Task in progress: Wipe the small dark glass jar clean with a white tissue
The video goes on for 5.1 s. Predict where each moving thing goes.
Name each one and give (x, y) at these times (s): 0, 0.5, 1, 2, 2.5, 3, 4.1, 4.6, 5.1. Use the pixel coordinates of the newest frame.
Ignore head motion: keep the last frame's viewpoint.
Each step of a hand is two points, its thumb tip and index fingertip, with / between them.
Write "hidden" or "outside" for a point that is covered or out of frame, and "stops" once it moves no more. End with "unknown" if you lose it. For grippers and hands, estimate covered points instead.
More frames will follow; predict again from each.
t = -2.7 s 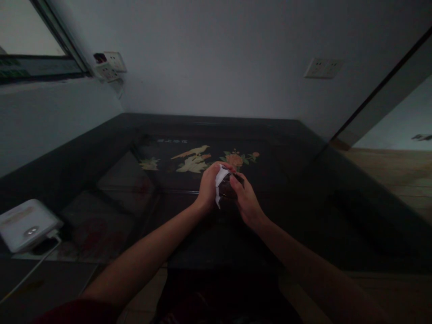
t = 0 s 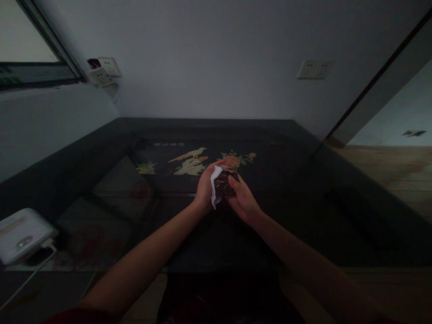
small dark glass jar: (225, 185) (225, 186) (225, 187) (225, 187) (231, 193) (228, 188) (231, 191) (226, 189) (225, 189)
white tissue: (215, 181) (231, 188) (215, 180) (215, 180) (228, 187) (219, 183) (226, 186) (216, 181) (230, 188)
left hand: (216, 165)/(225, 162) (231, 178)/(240, 172) (217, 167)/(230, 167) (216, 167)/(230, 167) (224, 172)/(235, 168) (218, 168)/(230, 169) (222, 171)/(233, 170) (217, 167)/(227, 165) (225, 174)/(236, 170)

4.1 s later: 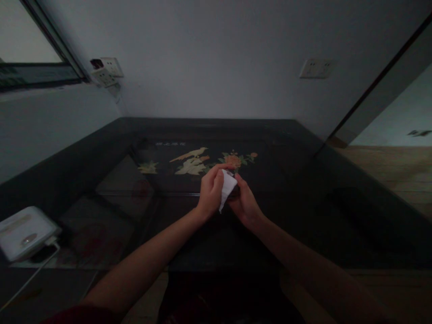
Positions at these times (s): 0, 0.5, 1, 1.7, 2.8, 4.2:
white tissue: (227, 185) (218, 181) (231, 188) (217, 179) (224, 183) (226, 184)

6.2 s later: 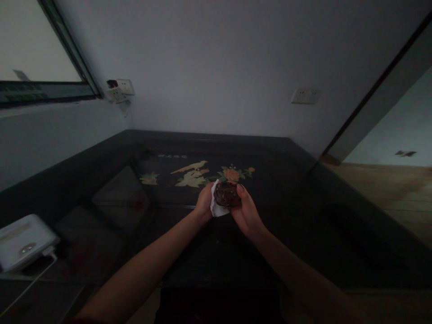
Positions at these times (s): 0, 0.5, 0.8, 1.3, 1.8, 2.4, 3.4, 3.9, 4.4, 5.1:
small dark glass jar: (226, 194) (229, 192) (232, 188) (233, 187) (232, 186) (221, 182) (224, 188) hidden hidden hidden
white tissue: (217, 205) (227, 214) (225, 212) (226, 216) (226, 216) (226, 216) (232, 176) (215, 183) stops
left hand: (219, 182)/(221, 185) (227, 186)/(232, 190) (227, 186)/(230, 185) (224, 182)/(230, 182) (239, 200)/(232, 175) (227, 184)/(221, 170) (211, 177)/(228, 181) (212, 182)/(220, 176) (205, 179)/(217, 176) (207, 181)/(217, 177)
right hand: (236, 186)/(231, 185) (237, 185)/(235, 184) (241, 181)/(239, 180) (241, 179)/(241, 177) (236, 181)/(236, 176) (235, 183)/(239, 175) (242, 184)/(235, 172) (222, 200)/(210, 188) stops

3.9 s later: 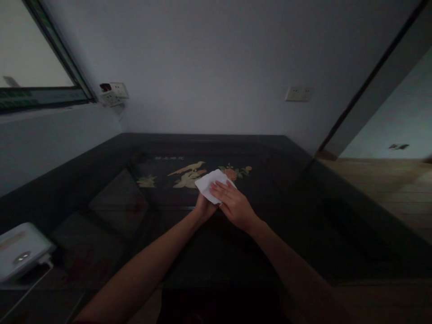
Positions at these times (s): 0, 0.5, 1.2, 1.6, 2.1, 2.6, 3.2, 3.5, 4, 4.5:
white tissue: (212, 184) (213, 184) (212, 183) (220, 175) (212, 179) (211, 183) (212, 182) (215, 178) (210, 183) (219, 179)
right hand: (220, 200)/(208, 189) (220, 200)/(209, 191) (221, 201)/(209, 191) (224, 192)/(214, 180) (217, 199)/(205, 187) (217, 203)/(205, 193) (220, 201)/(209, 192) (219, 197)/(208, 185) (218, 203)/(207, 195) (224, 196)/(216, 187)

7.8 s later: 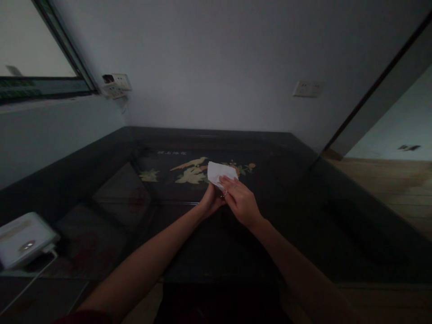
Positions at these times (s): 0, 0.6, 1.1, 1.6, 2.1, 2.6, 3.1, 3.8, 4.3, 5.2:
right hand: (225, 192)/(214, 179) (226, 191)/(215, 179) (226, 191)/(215, 181) (226, 191)/(215, 181) (226, 191)/(215, 181) (226, 192)/(215, 182) (222, 196)/(210, 187) (224, 195)/(213, 187) (229, 189)/(221, 182) (226, 192)/(216, 184)

